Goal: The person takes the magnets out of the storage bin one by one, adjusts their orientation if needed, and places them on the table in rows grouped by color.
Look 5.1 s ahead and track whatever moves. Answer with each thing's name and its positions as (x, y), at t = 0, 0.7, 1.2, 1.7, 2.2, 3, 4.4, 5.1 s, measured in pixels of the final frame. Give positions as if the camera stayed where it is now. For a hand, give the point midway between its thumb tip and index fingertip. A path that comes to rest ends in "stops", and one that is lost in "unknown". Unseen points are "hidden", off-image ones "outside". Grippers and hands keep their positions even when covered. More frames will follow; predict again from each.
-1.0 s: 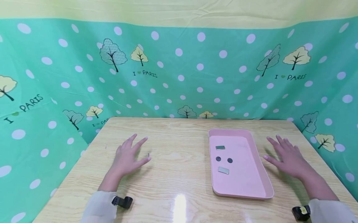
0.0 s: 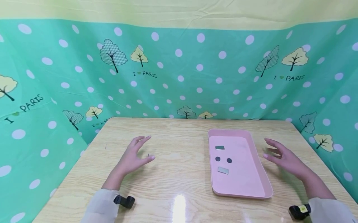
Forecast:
left hand: (149, 148) (155, 148) (159, 149) (165, 151) (170, 152) (176, 153) (197, 155) (212, 154)
right hand: (265, 147) (262, 149) (260, 150) (259, 152) (257, 153) stops

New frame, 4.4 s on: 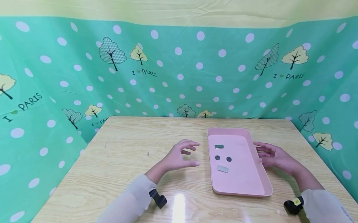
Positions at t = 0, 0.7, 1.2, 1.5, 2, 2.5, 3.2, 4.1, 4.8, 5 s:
left hand: (197, 154) (212, 152) (220, 150) (224, 150) (231, 149) (234, 148) (234, 153) (230, 159) stops

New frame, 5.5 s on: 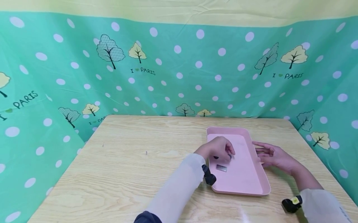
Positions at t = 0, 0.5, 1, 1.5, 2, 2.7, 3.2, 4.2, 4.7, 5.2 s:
round black magnet: (230, 155) (229, 153) (227, 151) (222, 152) (215, 154) (207, 156) (201, 155) (194, 151) (193, 149) (193, 148)
left hand: (230, 159) (230, 154) (227, 154) (224, 156) (217, 156) (208, 158) (201, 156) (194, 153) (193, 152) (192, 150)

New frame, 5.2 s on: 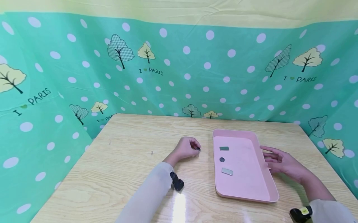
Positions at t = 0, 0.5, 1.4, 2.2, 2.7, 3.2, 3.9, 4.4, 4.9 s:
left hand: (198, 151) (199, 149) (200, 147) (207, 146) (214, 147) (222, 151) (229, 156) (226, 157) (223, 160)

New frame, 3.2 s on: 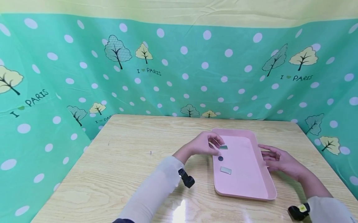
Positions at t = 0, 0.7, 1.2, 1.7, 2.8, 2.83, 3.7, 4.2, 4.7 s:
round black magnet: (220, 159) (220, 159) (220, 159) (222, 158) (231, 161) (231, 161) (233, 156) (229, 154) (226, 153)
left hand: (220, 150) (228, 155) (224, 156) (221, 158) (231, 164) (231, 164) (234, 158) (230, 157) (228, 157)

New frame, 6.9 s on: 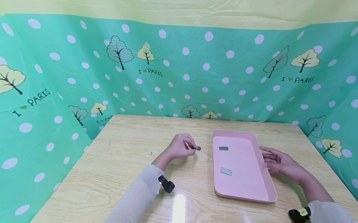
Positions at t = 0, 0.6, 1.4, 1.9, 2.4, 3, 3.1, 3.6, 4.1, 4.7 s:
round black magnet: (194, 149) (188, 148) (187, 147) (187, 147) hidden hidden hidden hidden hidden hidden
left hand: (194, 151) (188, 150) (186, 149) (186, 149) (188, 146) (193, 146) (195, 146) (202, 146) (208, 148) (219, 154)

